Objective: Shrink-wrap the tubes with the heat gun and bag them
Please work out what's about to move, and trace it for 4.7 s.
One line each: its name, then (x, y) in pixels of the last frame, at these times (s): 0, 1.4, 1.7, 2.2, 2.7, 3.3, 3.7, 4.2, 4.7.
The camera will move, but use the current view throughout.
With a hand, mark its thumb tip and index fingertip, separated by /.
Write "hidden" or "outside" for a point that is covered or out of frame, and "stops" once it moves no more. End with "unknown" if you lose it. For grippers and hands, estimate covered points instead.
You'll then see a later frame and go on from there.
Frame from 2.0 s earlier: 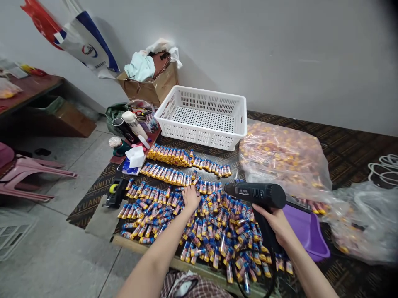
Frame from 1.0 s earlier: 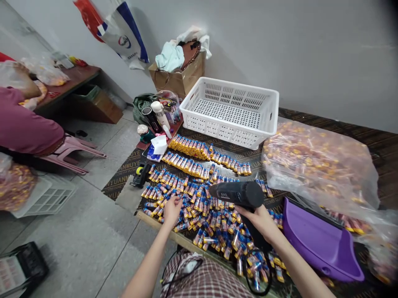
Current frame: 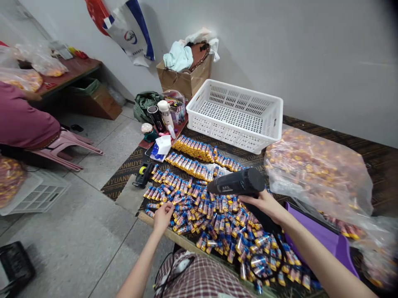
left hand: (171, 207)/(172, 207) (167, 206)/(167, 204) (161, 210)/(161, 209) (160, 208)/(161, 207) (163, 195)/(166, 194) (207, 173)/(200, 162) (194, 183)/(194, 172) (172, 190)/(170, 181) (164, 191)/(164, 186)
right hand: (239, 196)/(237, 189) (236, 208)/(234, 200) (243, 201)/(241, 192) (217, 174)/(217, 173) (205, 164)/(205, 163) (244, 182)/(244, 176) (241, 182)/(240, 179) (213, 174)/(213, 170) (216, 188)/(217, 184)

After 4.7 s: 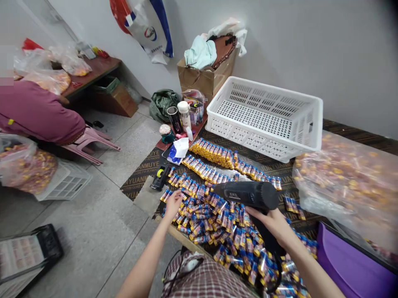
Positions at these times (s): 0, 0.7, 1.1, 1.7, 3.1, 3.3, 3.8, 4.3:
left hand: (182, 197)/(182, 192) (174, 199)/(174, 197) (175, 188)/(177, 186) (208, 177)/(203, 159) (181, 196)/(183, 190) (182, 189)/(184, 186) (205, 174)/(202, 161) (193, 180)/(193, 173)
right hand: (247, 207)/(245, 200) (227, 214)/(226, 202) (219, 176)/(219, 174) (258, 198)/(259, 189) (211, 170)/(212, 165) (216, 173)/(217, 168) (271, 204)/(273, 198) (232, 182)/(233, 178)

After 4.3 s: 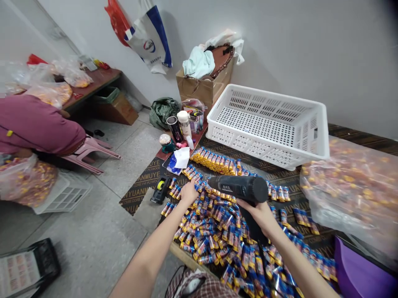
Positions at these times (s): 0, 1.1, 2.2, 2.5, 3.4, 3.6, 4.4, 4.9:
left hand: (195, 192)/(194, 185) (191, 196)/(193, 191) (215, 216)/(217, 210) (195, 186)/(193, 186) (188, 190)/(190, 188) (179, 195)/(181, 193) (198, 179)/(194, 166) (184, 191)/(182, 182)
right hand: (238, 199)/(237, 193) (263, 214)/(263, 202) (271, 220)/(267, 208) (253, 213)/(250, 204) (238, 210)/(237, 201) (226, 205)/(226, 197) (256, 210)/(258, 203) (223, 193)/(226, 183)

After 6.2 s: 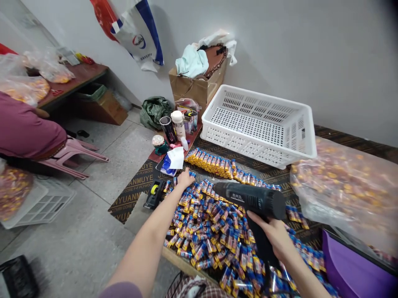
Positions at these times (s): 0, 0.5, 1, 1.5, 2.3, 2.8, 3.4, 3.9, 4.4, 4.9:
left hand: (193, 179)/(188, 170) (177, 178)/(180, 175) (200, 185)/(202, 182) (225, 203)/(222, 199) (225, 184)/(215, 179) (195, 180)/(196, 179) (202, 186)/(198, 185) (190, 207)/(189, 207) (182, 213)/(182, 213) (199, 212)/(201, 212)
right hand: (249, 211)/(248, 208) (224, 198)/(224, 189) (265, 221)/(262, 215) (309, 246)/(305, 238) (289, 229)/(288, 218) (270, 219)/(265, 213) (284, 225)/(282, 215) (236, 204)/(234, 196) (252, 228)/(248, 212) (297, 241)/(293, 227)

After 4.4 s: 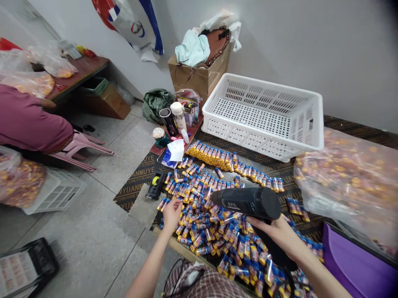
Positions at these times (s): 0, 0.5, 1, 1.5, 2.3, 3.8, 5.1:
left hand: (181, 203)/(182, 203) (198, 202)/(200, 203) (239, 197)/(236, 196) (268, 206)/(263, 197) (270, 208)/(257, 196) (217, 221)/(220, 218) (188, 204)/(191, 203)
right hand: (248, 217)/(246, 202) (293, 231)/(291, 218) (370, 274)/(358, 261) outside (363, 265)/(349, 251) (319, 236)/(315, 223) (223, 190)/(223, 182)

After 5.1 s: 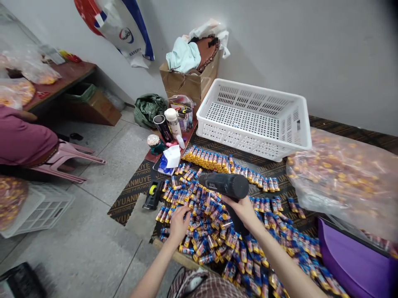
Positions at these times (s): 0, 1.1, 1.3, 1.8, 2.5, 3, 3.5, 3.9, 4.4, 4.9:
left hand: (188, 212)/(191, 210) (207, 224)/(209, 222) (200, 228)/(202, 225) (187, 226)/(190, 223) (204, 232)/(202, 227) (215, 241)/(212, 235) (214, 239)/(212, 233) (209, 235)/(209, 231) (200, 229)/(202, 226) (192, 223)/(195, 221)
right hand: (223, 197)/(223, 188) (275, 175)/(273, 177) (262, 165)/(260, 165) (223, 159)/(223, 155) (334, 197)/(328, 199) (360, 219)/(359, 225) (340, 218)/(339, 222) (315, 199)/(312, 203) (274, 169)/(272, 170) (223, 158)/(221, 152)

